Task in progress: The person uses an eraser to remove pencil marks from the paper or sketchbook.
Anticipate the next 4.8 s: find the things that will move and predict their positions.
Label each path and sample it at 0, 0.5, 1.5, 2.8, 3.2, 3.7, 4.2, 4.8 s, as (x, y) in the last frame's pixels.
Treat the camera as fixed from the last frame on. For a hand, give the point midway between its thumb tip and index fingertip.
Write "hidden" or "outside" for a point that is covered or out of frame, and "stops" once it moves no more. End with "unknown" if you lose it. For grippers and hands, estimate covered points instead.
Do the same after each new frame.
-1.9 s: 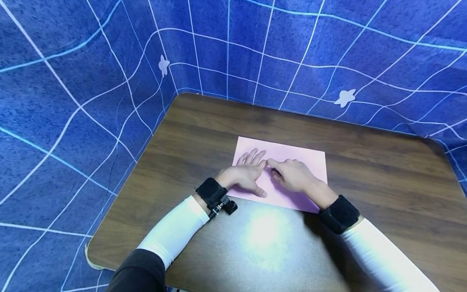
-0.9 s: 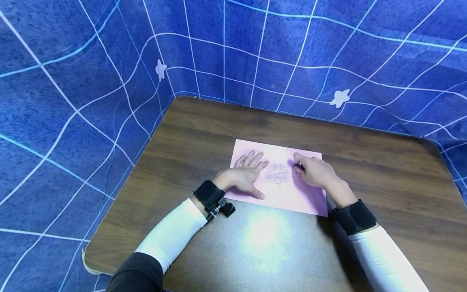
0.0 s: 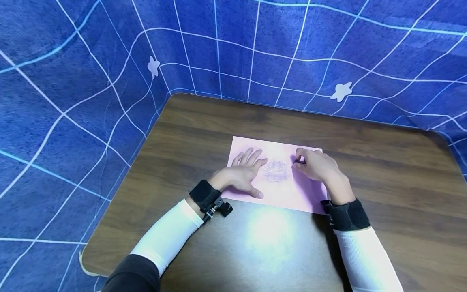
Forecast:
small dark blue eraser: (298, 161) (277, 164) (272, 164) (266, 163) (275, 159) (268, 162) (265, 169) (269, 165)
right hand: (291, 163) (269, 164) (265, 168) (258, 167) (268, 161) (260, 166) (259, 174) (263, 169)

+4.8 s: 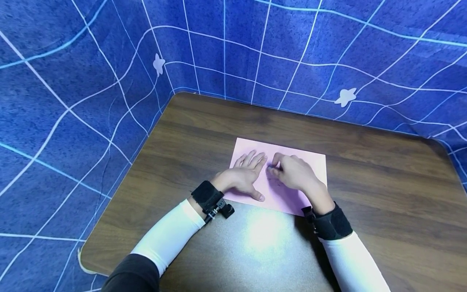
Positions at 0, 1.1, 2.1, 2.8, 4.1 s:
small dark blue eraser: (272, 167) (267, 178) (268, 170) (267, 178) (267, 169)
right hand: (266, 171) (263, 184) (260, 173) (262, 181) (262, 172)

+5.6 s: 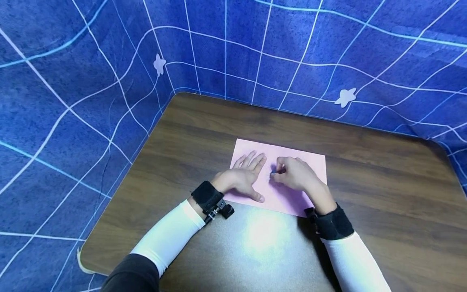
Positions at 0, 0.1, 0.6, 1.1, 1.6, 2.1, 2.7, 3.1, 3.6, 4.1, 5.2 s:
small dark blue eraser: (275, 173) (284, 174) (276, 178) (287, 181) (288, 179) (284, 182) (285, 176) (277, 183) (278, 174) (274, 180) (270, 173)
right hand: (271, 176) (281, 177) (271, 182) (283, 186) (283, 182) (278, 187) (275, 178) (271, 187) (270, 177) (267, 184) (266, 178)

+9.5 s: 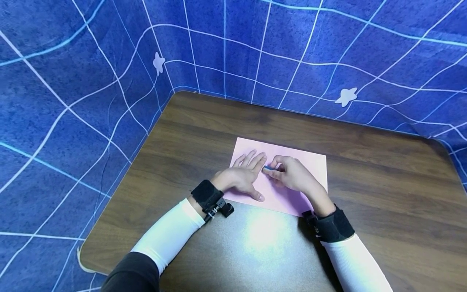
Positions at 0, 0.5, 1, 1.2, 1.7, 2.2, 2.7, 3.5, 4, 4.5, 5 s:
small dark blue eraser: (269, 168) (265, 180) (270, 166) (268, 166) (274, 162) (272, 161) (274, 161) (268, 166) (272, 162) (273, 160) (270, 168)
right hand: (264, 173) (262, 182) (263, 169) (261, 169) (267, 166) (266, 166) (267, 164) (263, 169) (266, 164) (267, 163) (264, 170)

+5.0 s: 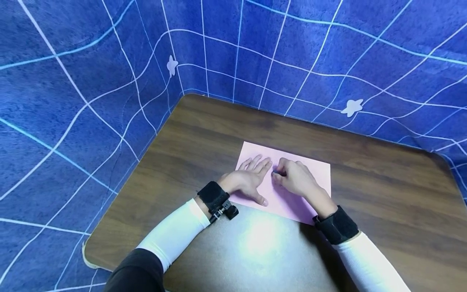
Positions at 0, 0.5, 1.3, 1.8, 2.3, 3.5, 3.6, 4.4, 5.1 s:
small dark blue eraser: (277, 173) (273, 184) (280, 178) (277, 182) (277, 178) (279, 189) (278, 183) (278, 192) (276, 185)
right hand: (270, 174) (267, 186) (274, 181) (272, 184) (272, 180) (273, 191) (273, 185) (273, 195) (272, 189)

